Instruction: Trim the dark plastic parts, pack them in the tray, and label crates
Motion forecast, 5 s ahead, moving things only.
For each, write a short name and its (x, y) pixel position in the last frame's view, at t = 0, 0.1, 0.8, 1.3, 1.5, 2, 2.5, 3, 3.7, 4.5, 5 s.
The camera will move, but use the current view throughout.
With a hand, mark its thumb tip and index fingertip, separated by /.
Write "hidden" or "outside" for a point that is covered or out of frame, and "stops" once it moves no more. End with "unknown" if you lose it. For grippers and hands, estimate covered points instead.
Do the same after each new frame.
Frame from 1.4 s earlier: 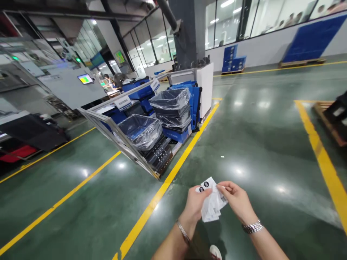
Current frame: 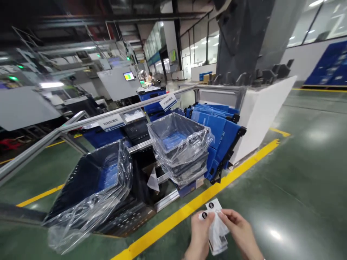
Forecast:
bunch of white paper labels: (216, 227) (217, 217) (172, 145) (173, 152) (176, 155) (179, 157) (185, 177) hidden hidden hidden (214, 213)
clear plastic crate liner: (182, 141) (182, 141) (188, 134) (187, 135) (187, 135) (188, 136) (188, 138) (187, 137) (187, 137) (176, 171) (176, 171)
left hand: (213, 212)/(212, 214) (214, 203)/(213, 208) (164, 141)/(166, 146) (158, 147)/(164, 148) (161, 148)/(166, 151) (166, 150)/(170, 153) (178, 173)/(181, 173) (206, 155)/(210, 157) (209, 159)/(208, 162) unknown
right hand: (217, 213)/(217, 212) (219, 203)/(218, 204) (202, 153)/(203, 157) (197, 148)/(197, 150) (196, 146)/(195, 147) (199, 144)/(198, 144) (200, 145)/(202, 146) (200, 142)/(203, 143) (198, 148)/(200, 149) (204, 189)/(211, 189) (207, 209)/(211, 209)

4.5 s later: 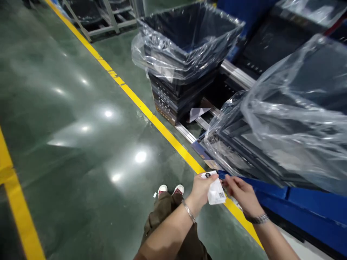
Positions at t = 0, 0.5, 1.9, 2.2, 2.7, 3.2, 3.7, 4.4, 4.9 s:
bunch of white paper labels: hidden (195, 186) (201, 185) (201, 180) (201, 182) (201, 184) (203, 185) (240, 162) (236, 157)
single white paper label: hidden hidden hidden hidden hidden hidden (212, 178) (237, 172) (249, 166)
clear plastic crate liner: (296, 119) (296, 119) (296, 119) (296, 119) (296, 119) (296, 119) (296, 119) (227, 137) (228, 132)
right hand: (222, 177)/(222, 186) (196, 177)/(196, 181) (205, 178)/(207, 180) (206, 175)/(208, 179) (203, 179)/(206, 178) (203, 177)/(204, 179) (214, 176)/(215, 180) (231, 171)/(234, 173) (249, 170)/(250, 167)

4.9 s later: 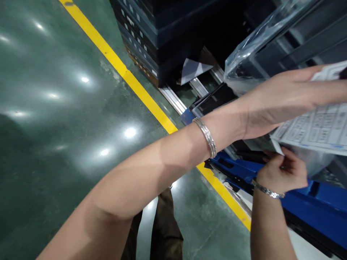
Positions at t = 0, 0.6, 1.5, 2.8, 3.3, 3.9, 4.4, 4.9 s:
bunch of white paper labels: (320, 119) (225, 136) (309, 118) hidden hidden hidden hidden (192, 107)
single white paper label: (277, 147) (302, 160) (278, 154) hidden hidden (268, 141) hidden hidden
clear plastic crate liner: (266, 69) (270, 112) (265, 80) hidden (253, 117) (282, 109) (287, 106) (252, 103)
right hand: (277, 153)/(276, 149) (287, 152)/(291, 152) (276, 155)/(269, 151) unknown

